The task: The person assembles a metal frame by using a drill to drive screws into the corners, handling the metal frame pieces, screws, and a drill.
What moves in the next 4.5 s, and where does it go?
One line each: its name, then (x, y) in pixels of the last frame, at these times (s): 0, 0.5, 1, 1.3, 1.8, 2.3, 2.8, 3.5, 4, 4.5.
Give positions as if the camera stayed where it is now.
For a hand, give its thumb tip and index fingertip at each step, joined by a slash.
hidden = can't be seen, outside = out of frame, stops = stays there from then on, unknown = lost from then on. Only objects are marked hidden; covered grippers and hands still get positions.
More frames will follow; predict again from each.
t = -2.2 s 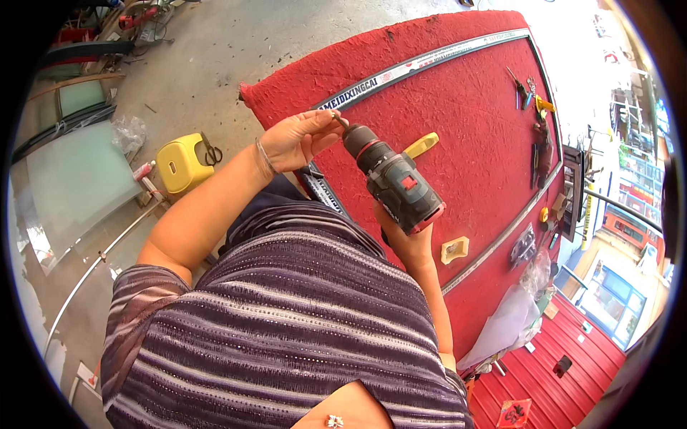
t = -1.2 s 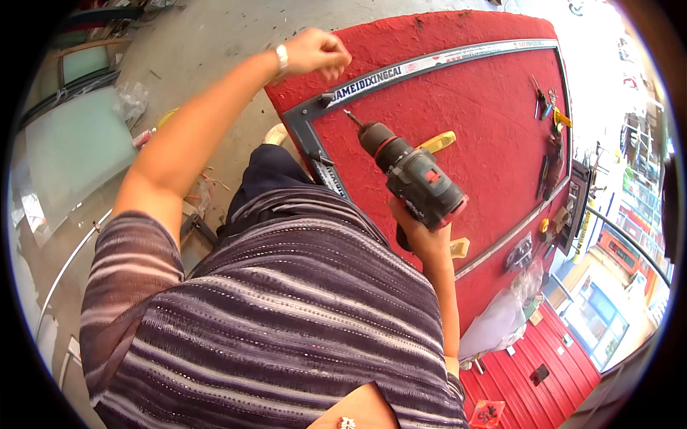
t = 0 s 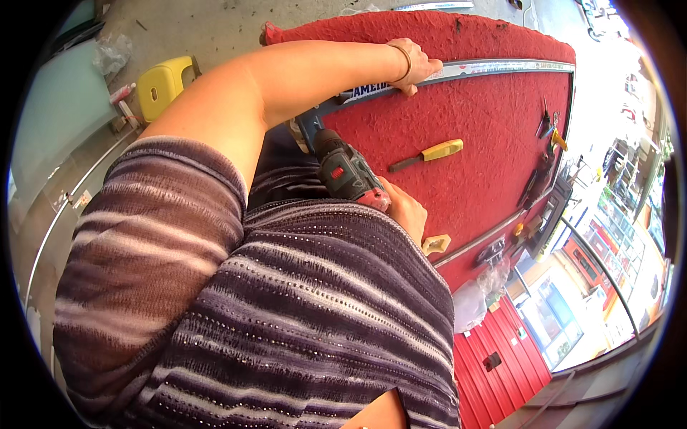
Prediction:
cordless drill: (348, 174) (340, 173) (339, 170) (336, 172) (331, 170) (332, 170) (332, 169) (340, 170) (447, 191) (437, 205)
left hand: (411, 89)/(427, 66) (413, 89)/(428, 65) (413, 90)/(428, 65) (413, 90)/(427, 67) (412, 90)/(426, 68) (412, 90)/(425, 69) (414, 90)/(428, 70) (416, 90)/(430, 69) (387, 98)/(392, 88) (421, 332)/(415, 344)
right hand: (366, 198)/(371, 175) (362, 198)/(366, 173) (362, 195)/(366, 173) (363, 194)/(368, 180) (356, 194)/(374, 187) (352, 195)/(370, 185) (347, 195)/(373, 185) (371, 188)/(372, 166) (430, 199)/(451, 194) unknown

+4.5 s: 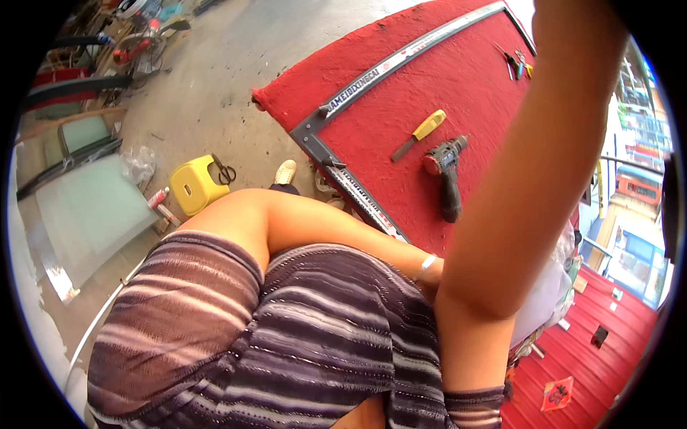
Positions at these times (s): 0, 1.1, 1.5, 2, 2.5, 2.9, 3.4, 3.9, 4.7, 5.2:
rectangular metal frame: (389, 65) (389, 65) (389, 65) (389, 65) (389, 65) (380, 55) (390, 30) (390, 40) (407, 31) (411, 40)
left hand: (486, 288)/(489, 308) (437, 235)/(451, 238) (431, 224)/(444, 230) (409, 217)/(419, 224) (377, 184)/(383, 174) (310, 112)/(306, 87) (328, 77)/(318, 72) (346, 80)/(327, 88) (324, 24)/(351, 74) (316, 24)/(350, 78)

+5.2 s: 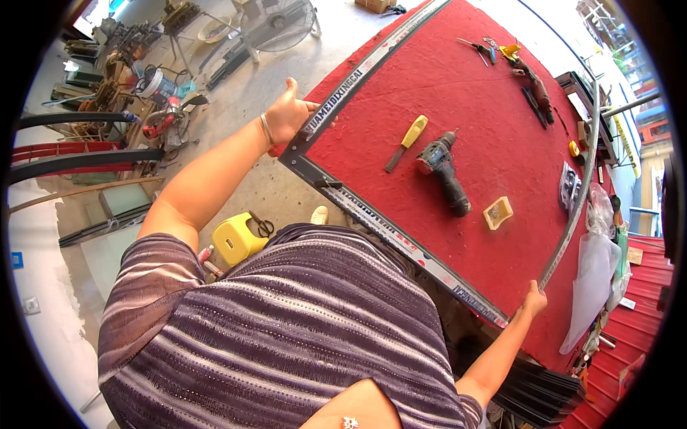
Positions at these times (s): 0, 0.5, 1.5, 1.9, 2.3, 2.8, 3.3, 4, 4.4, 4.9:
rectangular metal frame: (370, 62) (372, 50) (351, 85) (337, 87) (337, 87) (337, 87) (337, 87) (337, 87) (344, 91) (345, 91)
left hand: (291, 74)/(333, 110) (278, 64)/(332, 92) (274, 84)/(324, 85) (320, 94)/(368, 98) (328, 98)/(374, 107) (332, 102)/(378, 113) (330, 101)/(382, 109) (295, 73)/(308, 77) (291, 145)/(286, 140) (277, 169)/(276, 170)
right hand: (532, 279)/(532, 284) (534, 284)/(534, 287) (503, 250)/(521, 254) (374, 173)/(377, 159) (353, 169)/(351, 156) (353, 173)/(354, 168) (375, 168)/(376, 167) (463, 208)/(467, 204) (499, 263)/(512, 266) (496, 263)/(509, 265)

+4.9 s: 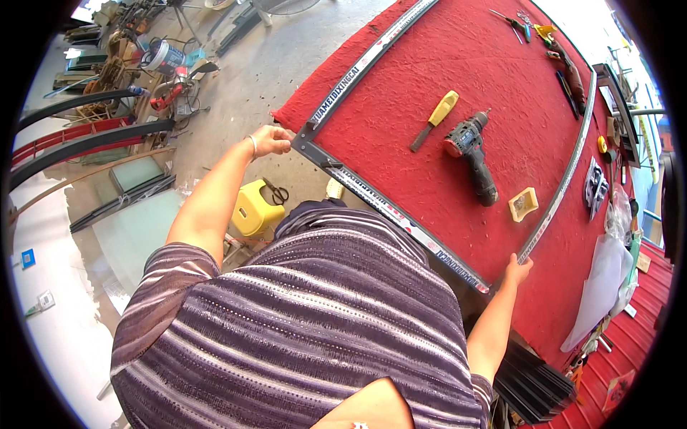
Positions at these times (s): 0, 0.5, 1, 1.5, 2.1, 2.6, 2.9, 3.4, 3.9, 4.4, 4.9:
rectangular metal frame: (368, 59) (366, 59) (364, 59) (361, 59) (359, 59) (342, 60) (310, 68) (252, 94) (245, 97) (274, 78) (276, 79)
yellow-handled file: (435, 119) (435, 119) (435, 119) (435, 119) (435, 119) (435, 119) (435, 119) (430, 123) (310, 99) (290, 104) (290, 105)
left hand: (291, 141)/(291, 141) (293, 140)/(291, 147) (288, 141)/(290, 146) (292, 143)/(295, 147) (293, 146)/(295, 153) (296, 151)/(300, 154) (317, 167)/(323, 160) (307, 155)/(313, 150) (324, 164)/(337, 166) (351, 172)/(357, 198) (353, 172)/(356, 198)
right hand: (513, 251)/(526, 255) (514, 252)/(525, 255) (515, 252)/(526, 254) (517, 254)/(528, 257) (521, 257)/(533, 259) (538, 225)/(553, 221) (465, 130)/(450, 109) (450, 122)/(439, 113) (333, 97)/(328, 94) (306, 109)/(303, 115) (305, 113)/(301, 120)

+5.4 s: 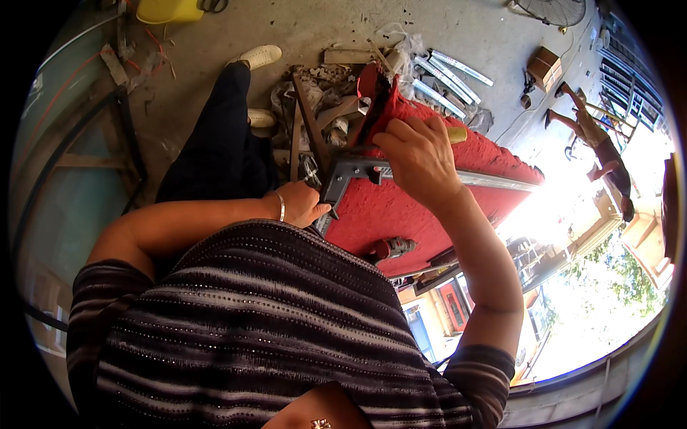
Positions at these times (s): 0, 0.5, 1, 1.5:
rectangular metal frame: (473, 180) (472, 181) (455, 176) (462, 159)
yellow-handled file: (413, 139) (430, 112) (402, 220) (399, 197)
right hand: (392, 149)/(381, 142) (427, 127)/(430, 116) (416, 220)/(419, 217) (328, 278)/(329, 287)

